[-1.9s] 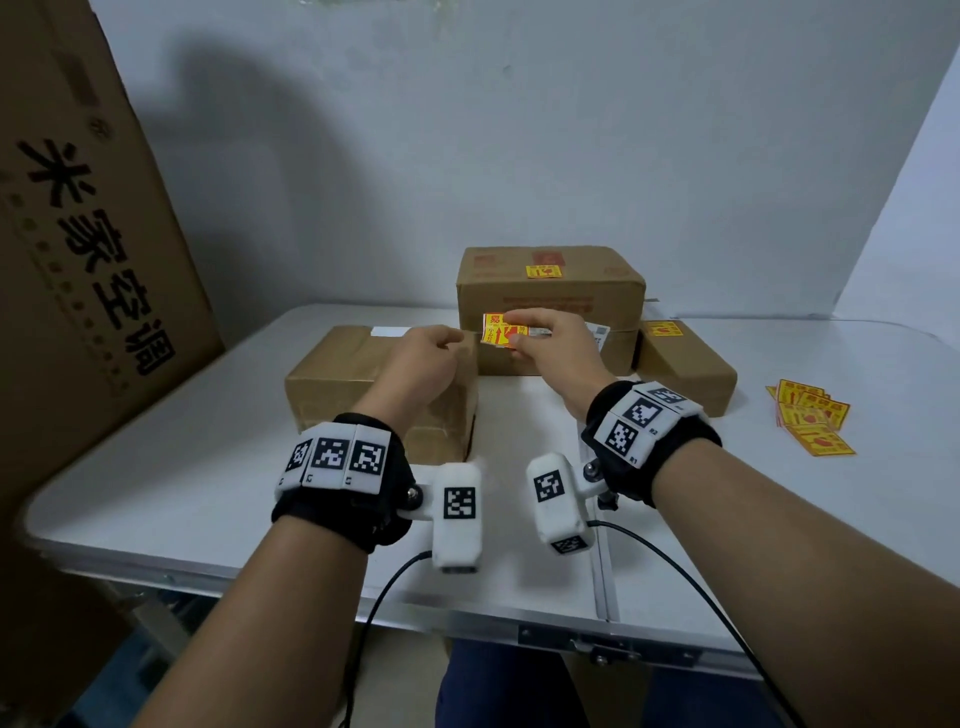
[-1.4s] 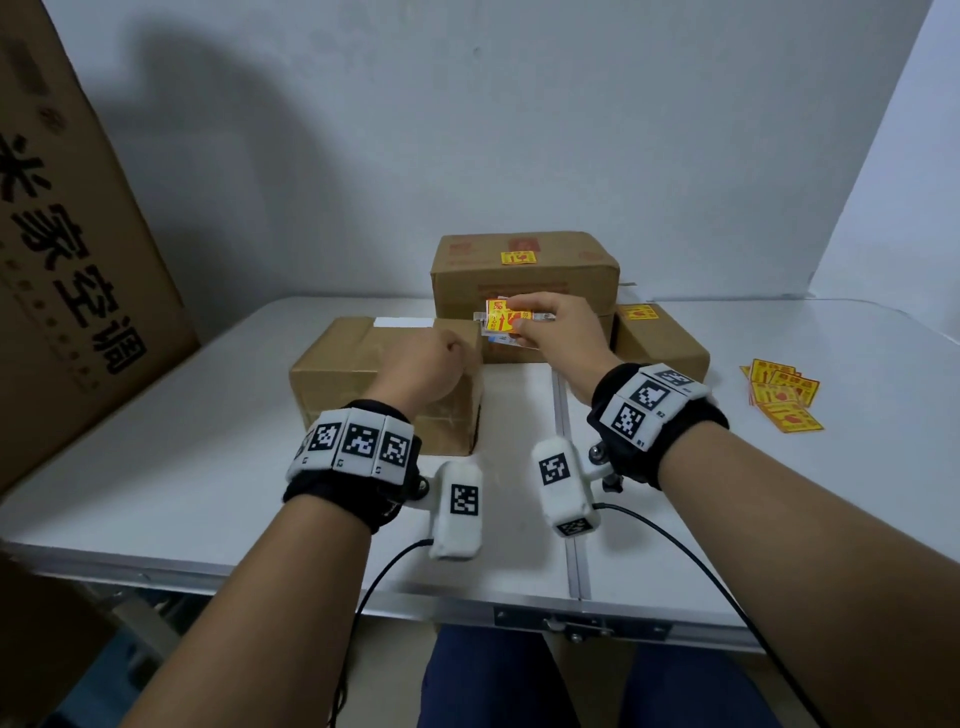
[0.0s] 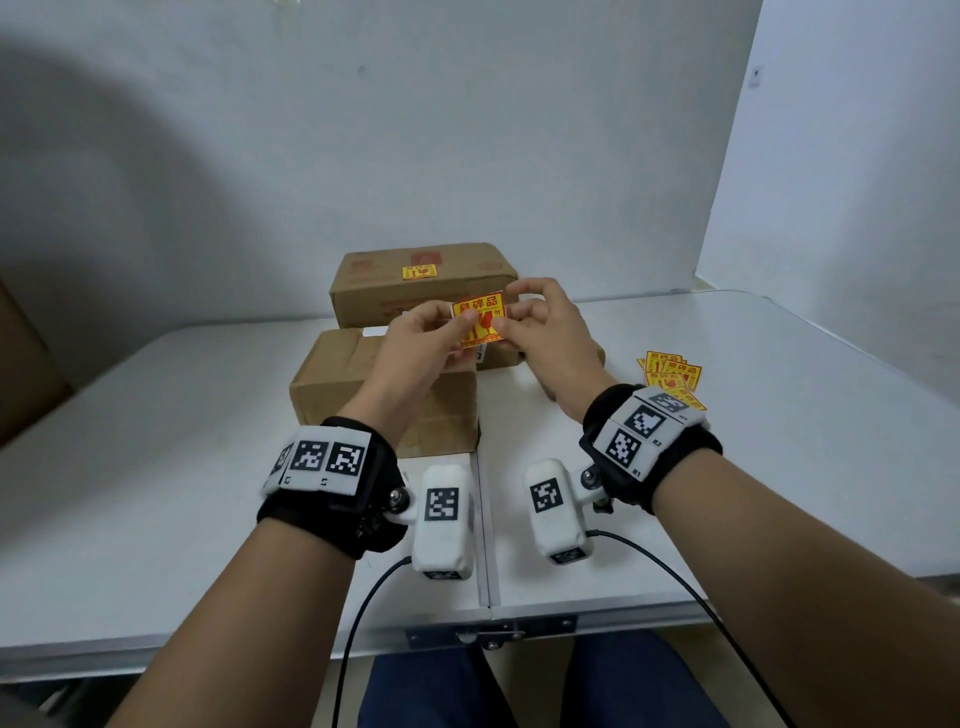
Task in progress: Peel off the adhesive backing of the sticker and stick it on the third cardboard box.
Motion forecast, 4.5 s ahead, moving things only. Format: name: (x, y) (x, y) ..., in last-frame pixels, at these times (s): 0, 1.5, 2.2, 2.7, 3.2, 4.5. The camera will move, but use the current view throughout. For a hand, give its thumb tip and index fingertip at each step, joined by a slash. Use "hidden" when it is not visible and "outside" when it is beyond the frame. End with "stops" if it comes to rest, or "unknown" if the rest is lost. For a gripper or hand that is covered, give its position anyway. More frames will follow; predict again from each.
yellow and red sticker: (478, 320) (482, 336) (485, 338) (485, 337) (478, 350) (481, 348)
left hand: (473, 311)/(477, 317) (449, 330)/(457, 338) (456, 338)/(462, 349) (456, 339)/(462, 348) (459, 335)/(466, 344) (479, 336)/(479, 351)
right hand: (497, 318)/(508, 292) (489, 318)/(487, 318) (491, 320)/(489, 316) (487, 319)/(491, 304) (471, 327)/(468, 329) (478, 333)/(476, 341)

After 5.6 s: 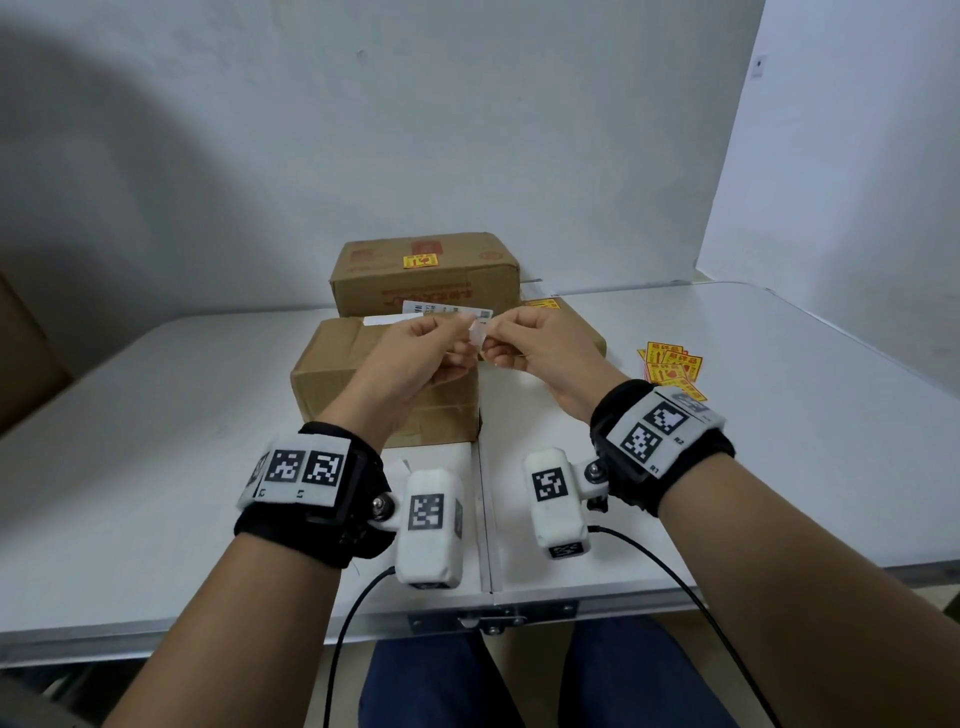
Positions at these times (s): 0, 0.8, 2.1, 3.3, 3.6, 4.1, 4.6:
yellow and red sticker: (482, 335) (486, 342) (501, 366) (493, 359) (501, 371) (511, 366) (503, 366)
white sticker backing paper: (477, 333) (482, 339) (494, 358) (487, 356) (493, 363) (504, 360) (494, 355)
left hand: (474, 317)/(478, 339) (478, 336)/(481, 345) (494, 329)/(492, 348) (482, 344)/(491, 356) (485, 350)/(496, 357) (506, 342)/(502, 352) (487, 350)/(480, 351)
right hand: (488, 328)/(480, 340) (493, 301)/(481, 337) (495, 339)/(489, 341) (497, 316)/(479, 354) (487, 339)/(493, 351) (499, 333)/(501, 343) (493, 334)/(492, 345)

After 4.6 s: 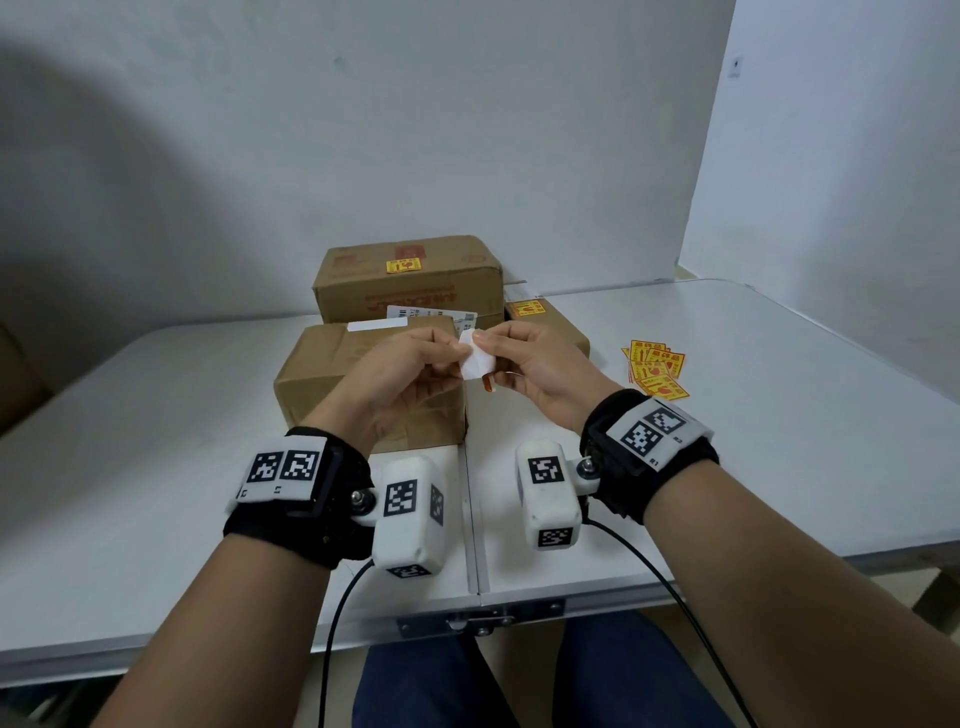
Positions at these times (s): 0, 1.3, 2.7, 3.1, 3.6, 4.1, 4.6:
yellow and red sticker: (485, 368) (493, 331) (448, 311) (399, 305) (457, 299) (447, 306) (474, 293)
white sticker backing paper: (475, 357) (474, 334) (399, 312) (330, 310) (224, 357) (285, 517) (285, 517)
left hand: (468, 353)/(461, 354) (462, 324)/(460, 337) (388, 302)/(388, 322) (333, 302)/(326, 323) (216, 353)/(217, 345) (355, 284)/(363, 277) (462, 306)/(456, 296)
right hand: (474, 337)/(473, 347) (501, 322)/(495, 332) (464, 301)/(459, 314) (410, 295)/(408, 308) (476, 298)/(471, 307) (465, 299)/(459, 311) (478, 287)/(473, 296)

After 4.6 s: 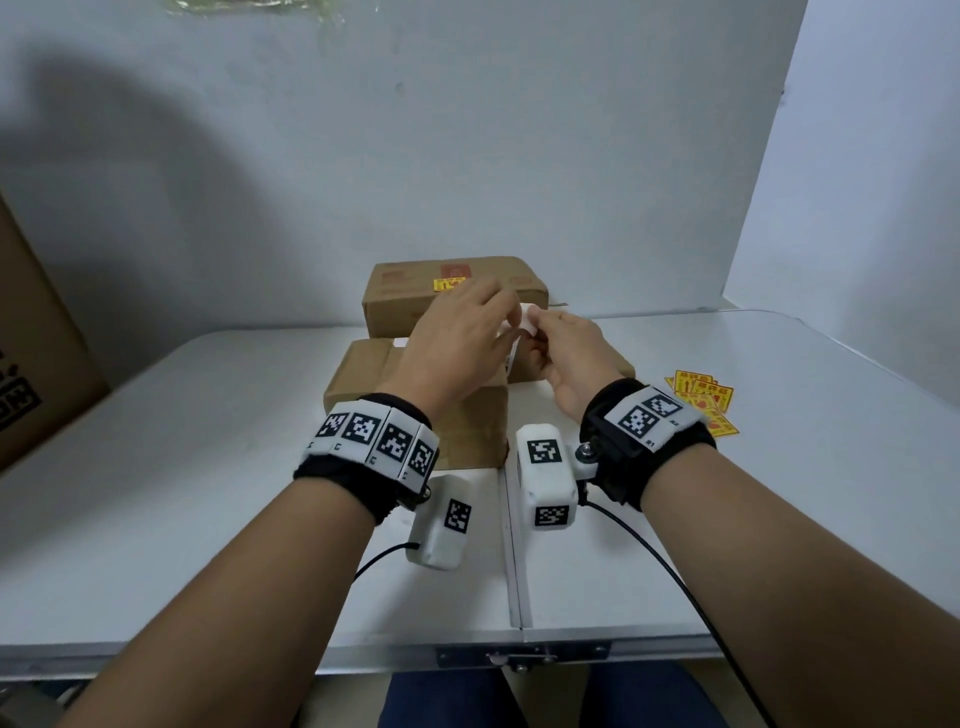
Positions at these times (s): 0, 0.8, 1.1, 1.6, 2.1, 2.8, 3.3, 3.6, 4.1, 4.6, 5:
yellow and red sticker: (526, 317) (494, 306) (501, 316) (489, 315) (488, 317) (460, 341) (467, 348) stops
left hand: (515, 330)/(509, 320) (485, 314)/(483, 312) (489, 316)/(486, 317) (470, 316)/(471, 319) (429, 329)/(437, 322) (432, 360)/(438, 350) (450, 353)/(451, 346) stops
right hand: (530, 311)/(524, 320) (517, 295)/(515, 295) (518, 306)/(518, 310) (507, 320)/(517, 309) (516, 322)/(493, 309) (479, 342)/(469, 332) (480, 351)/(471, 339) (474, 352)/(468, 340) (472, 351)/(480, 337) (471, 350)/(480, 347) (470, 349)/(467, 341)

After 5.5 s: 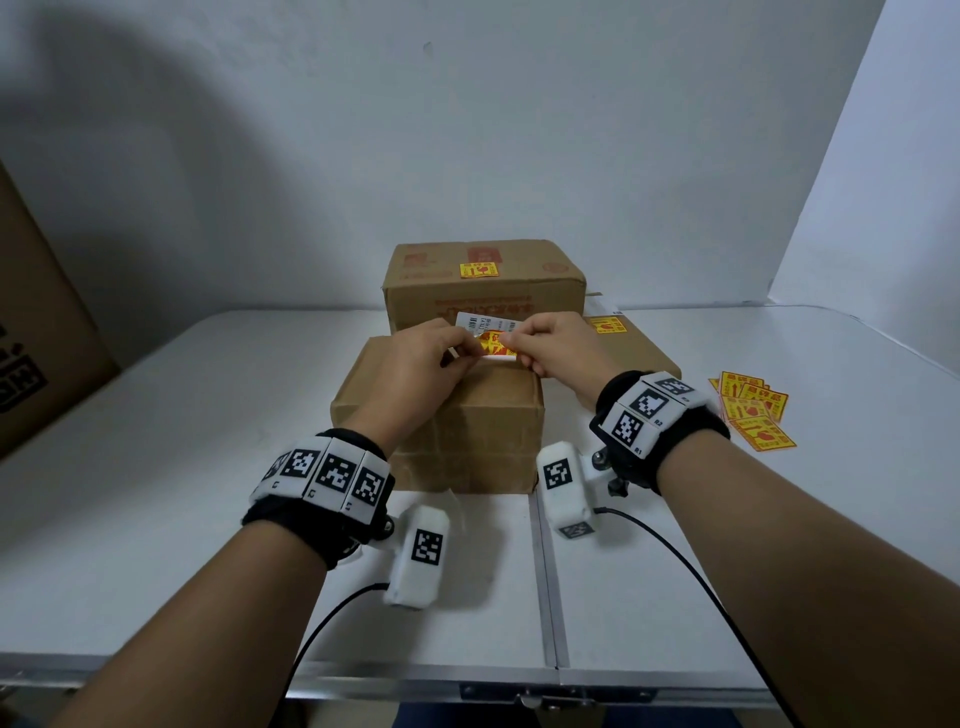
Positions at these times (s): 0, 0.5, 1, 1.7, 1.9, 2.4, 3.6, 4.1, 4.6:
yellow and red sticker: (495, 344) (496, 349) (495, 352) (500, 358) (500, 359) (501, 359) (496, 363) (496, 362) (488, 364)
left hand: (473, 352)/(481, 346) (481, 355)/(486, 349) (483, 354)/(487, 348) (483, 362)/(491, 362) (483, 362)/(491, 359) (481, 360)/(491, 360) (461, 370)/(469, 372) (460, 375)/(476, 374) (454, 373)/(465, 370)
right hand: (502, 333)/(507, 348) (498, 340)/(508, 350) (497, 346)/(510, 351) (500, 350)/(512, 350) (506, 351)/(513, 351) (539, 344)/(506, 346) (538, 384)/(501, 375) (499, 360)/(494, 361) (474, 391)/(482, 379)

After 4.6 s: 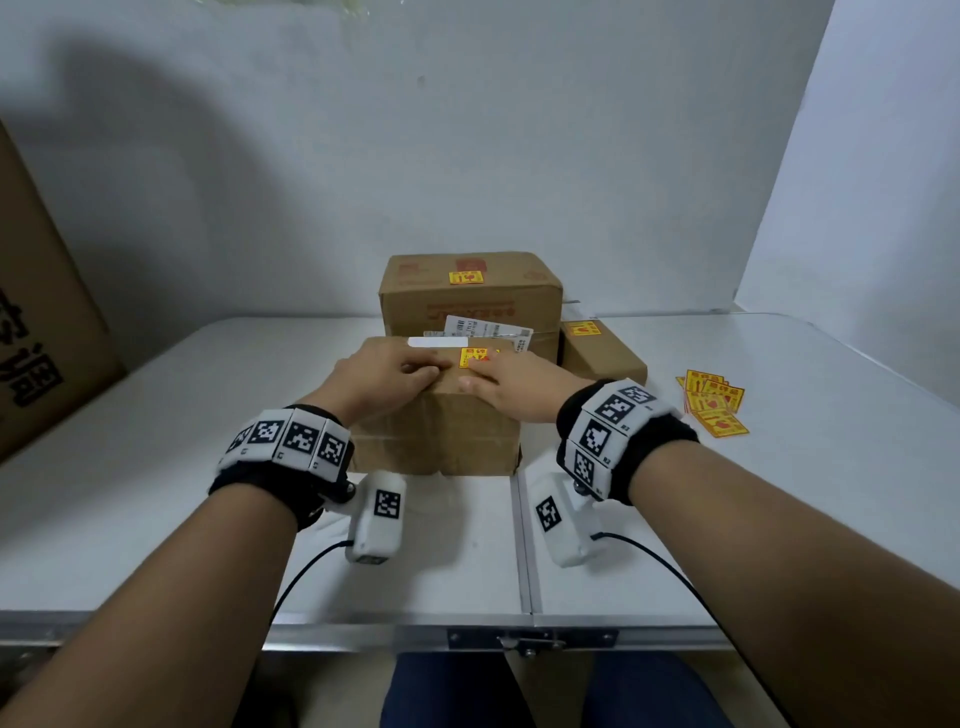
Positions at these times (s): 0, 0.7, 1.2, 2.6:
yellow and red sticker: (474, 357) (466, 356) (481, 358) (539, 336)
plain taped cardboard box with a white label: (432, 407) (432, 407) (432, 407) (504, 383)
left hand: (444, 365)/(454, 364) (440, 365)/(453, 366) (441, 366)/(452, 365) (560, 342)/(543, 337)
right hand: (461, 381)/(469, 373) (478, 374)/(461, 369) (510, 370)/(490, 381) (582, 335)/(564, 328)

